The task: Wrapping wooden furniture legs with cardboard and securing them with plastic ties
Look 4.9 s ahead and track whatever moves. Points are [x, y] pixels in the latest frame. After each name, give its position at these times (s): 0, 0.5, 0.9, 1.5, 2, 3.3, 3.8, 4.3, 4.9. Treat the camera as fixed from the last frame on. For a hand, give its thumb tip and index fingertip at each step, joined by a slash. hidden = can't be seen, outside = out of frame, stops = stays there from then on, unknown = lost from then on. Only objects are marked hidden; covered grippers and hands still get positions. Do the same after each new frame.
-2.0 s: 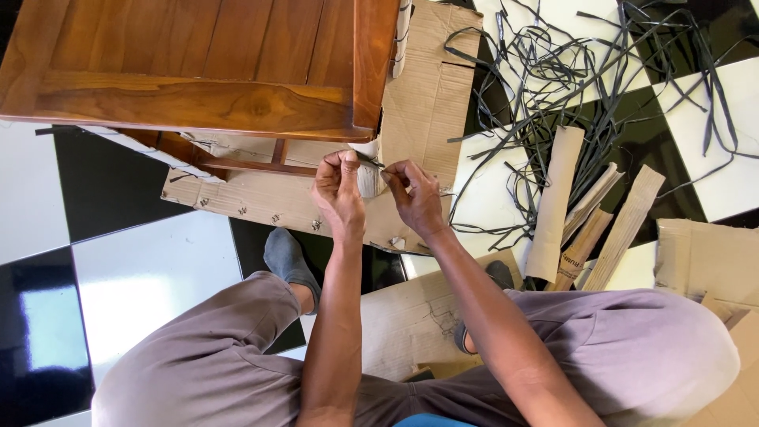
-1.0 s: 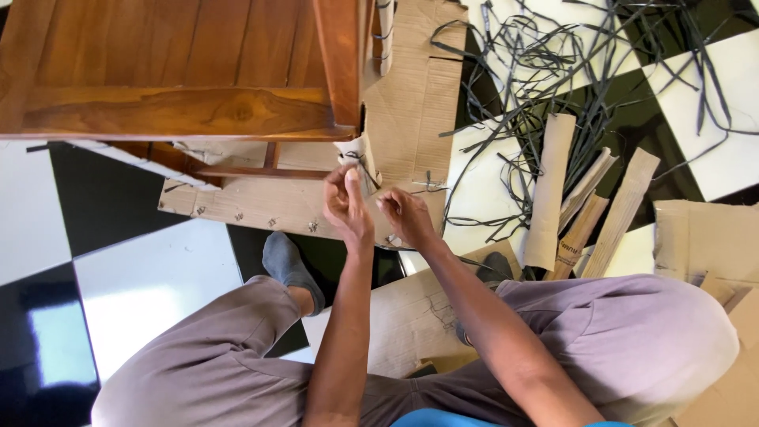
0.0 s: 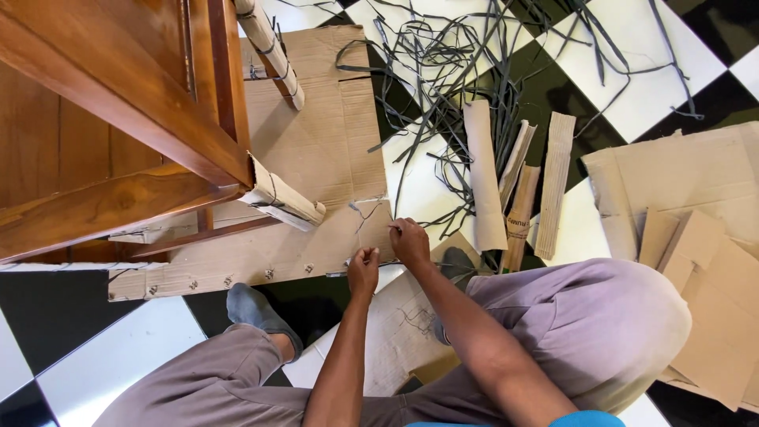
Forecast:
short black plastic tie: [365, 213] [349, 239] [332, 231] [304, 239] [358, 228] [284, 214] [292, 237] [288, 245] [283, 234]
left hand: [377, 250]/[376, 249] [366, 235]/[367, 231] [321, 230]/[322, 235] [313, 234]/[316, 241] [253, 225]/[254, 222] [262, 222]/[263, 223] [290, 230]/[289, 231] [293, 229]/[293, 228] [299, 233]/[299, 231]
right hand: [393, 229]/[390, 227] [369, 241]/[371, 243] [365, 229]/[367, 228] [322, 238]/[319, 231] [351, 195]/[353, 200] [312, 187]/[313, 193] [311, 229]/[310, 236] [295, 253]/[289, 259] [292, 228]/[290, 229]

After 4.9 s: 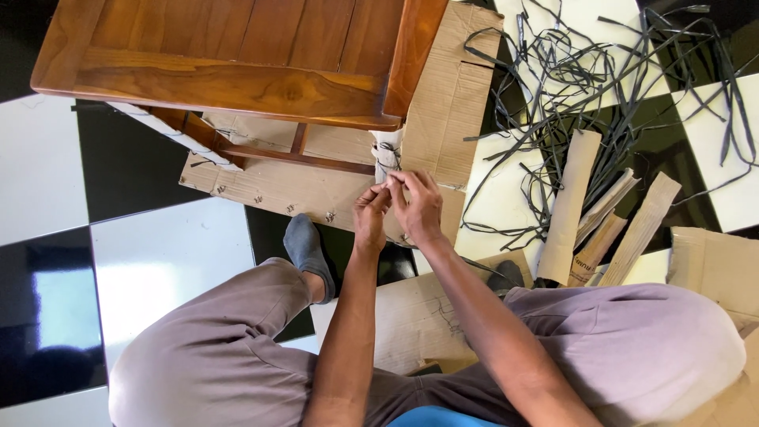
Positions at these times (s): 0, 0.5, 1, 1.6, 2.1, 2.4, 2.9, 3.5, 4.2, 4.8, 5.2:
short black plastic tie: [388, 180] [386, 182] [387, 177] [386, 171] [388, 170] [388, 171] [384, 169] [394, 169] [393, 166] stops
left hand: [391, 187]/[392, 185] [390, 186]/[392, 181] [385, 183]/[388, 179] [383, 172]/[383, 181] [382, 169]/[381, 170] [384, 172]/[382, 169] [386, 180]/[382, 170] [388, 179]/[385, 180] [381, 177]/[378, 176] [371, 172]/[370, 173] [389, 181]/[387, 181]
right hand: [393, 180]/[390, 179] [390, 175]/[387, 176] [394, 182]/[386, 173] [393, 178]/[388, 178] [392, 175]/[391, 177] [396, 174]/[394, 170] [394, 181]/[386, 174] [409, 172]/[406, 165] [415, 167]/[412, 165] [425, 150]/[425, 152] [419, 173]/[420, 173]

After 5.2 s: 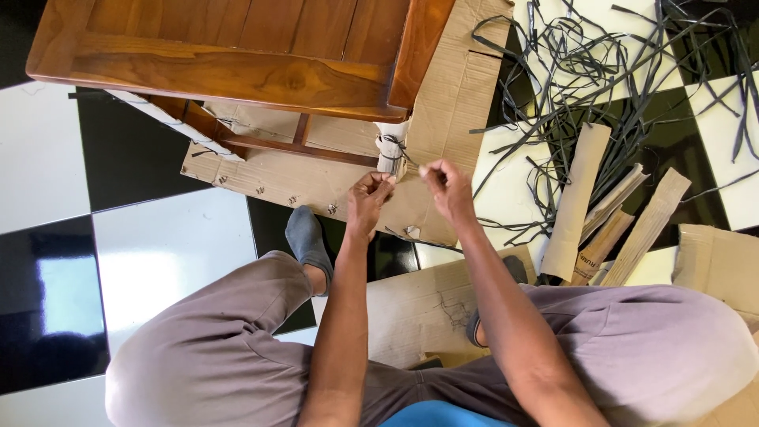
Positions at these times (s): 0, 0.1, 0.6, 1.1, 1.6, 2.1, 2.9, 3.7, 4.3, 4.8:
left hand: [393, 181]/[391, 180] [395, 180]/[393, 181] [405, 182]/[401, 180] [400, 190]/[403, 183] [393, 184]/[394, 184] [389, 167]/[393, 168] stops
right hand: [423, 172]/[425, 172] [414, 181]/[414, 182] [411, 181]/[413, 179] [403, 173]/[404, 171] [408, 177]/[398, 173] [403, 173]/[402, 174] [407, 169]/[401, 168] [407, 174]/[398, 167] [405, 170]/[401, 165] [403, 156]/[402, 156]

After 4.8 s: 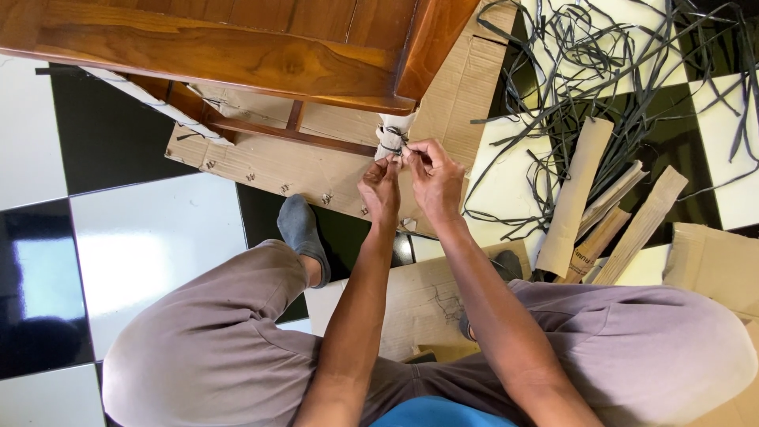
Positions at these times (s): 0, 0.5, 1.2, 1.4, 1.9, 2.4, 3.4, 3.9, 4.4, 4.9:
long black plastic tie: [490, 161] [490, 161] [490, 161] [490, 161] [490, 161] [490, 161] [490, 161] [488, 158] [463, 166] [466, 159]
left hand: [395, 159]/[397, 157] [398, 159]/[400, 158] [403, 158]/[401, 158] [400, 154]/[401, 154] [406, 162]/[402, 159] [435, 183]/[428, 181] [429, 224]/[427, 225] [428, 224]/[426, 225] [427, 221]/[427, 224] [439, 236]/[427, 221]
right hand: [409, 150]/[408, 149] [413, 157]/[414, 158] [412, 167]/[415, 168] [409, 169]/[412, 171] [412, 175]/[412, 177] [456, 180]/[441, 188] [472, 219]/[480, 208] [466, 209]/[470, 210] [445, 213]/[445, 212] [523, 186]/[527, 182]

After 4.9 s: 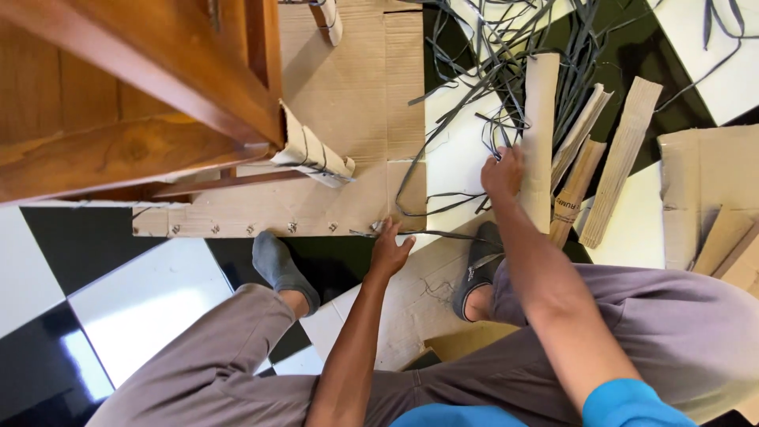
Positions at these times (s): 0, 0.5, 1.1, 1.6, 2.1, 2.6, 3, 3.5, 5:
tangled bunch of black plastic ties: [504, 17] [504, 17] [504, 17] [504, 17] [504, 17] outside outside [459, 35] [492, 133]
left hand: [414, 237]/[402, 223] [415, 237]/[403, 224] [410, 233]/[402, 226] [405, 213]/[395, 198] [417, 188]/[407, 155] [412, 192]/[406, 150] [411, 192]/[404, 152] [416, 192]/[408, 152] [434, 167]/[435, 152]
right hand: [492, 159]/[496, 153] [462, 163]/[460, 152] [441, 201]/[440, 189] [503, 167]/[517, 164] [488, 64]/[513, 42] [489, 24]/outside outside [438, 68]/[457, 48] [501, 145]/[502, 132]

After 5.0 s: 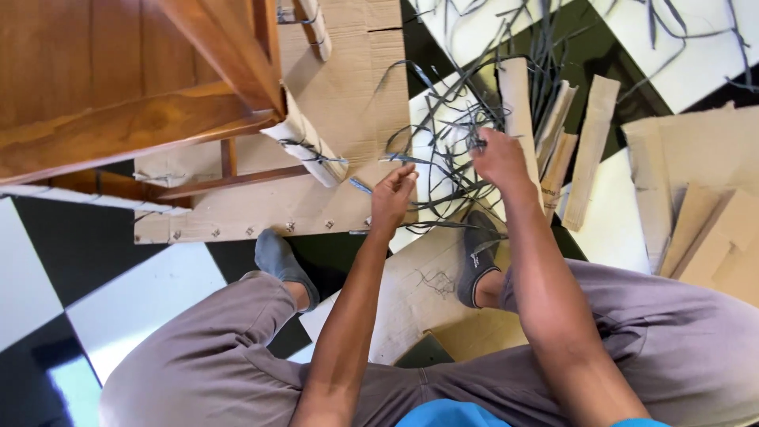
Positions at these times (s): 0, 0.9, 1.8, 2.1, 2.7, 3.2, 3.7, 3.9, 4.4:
thin black plastic tie: hidden [462, 155] [513, 121] [455, 128] [447, 140] [508, 100] [566, 61] [506, 87] [370, 155]
tangled bunch of black plastic ties: [465, 140] [463, 155] stops
left hand: [413, 177]/[414, 162] [437, 171]/[430, 149] [436, 189]/[436, 183] [437, 165]/[415, 147] [400, 166]/[405, 176] [381, 215]/[382, 221] [366, 240]/[366, 245] [373, 238]/[357, 224] [332, 197]/[337, 206]
right hand: [475, 152]/[476, 140] [480, 137]/[481, 139] [518, 95]/[522, 105] [464, 126]/[473, 134] [486, 113]/[492, 125] [535, 85]/[530, 100] [595, 70]/[583, 86] [525, 81]/[520, 93] [392, 124]/[394, 134]

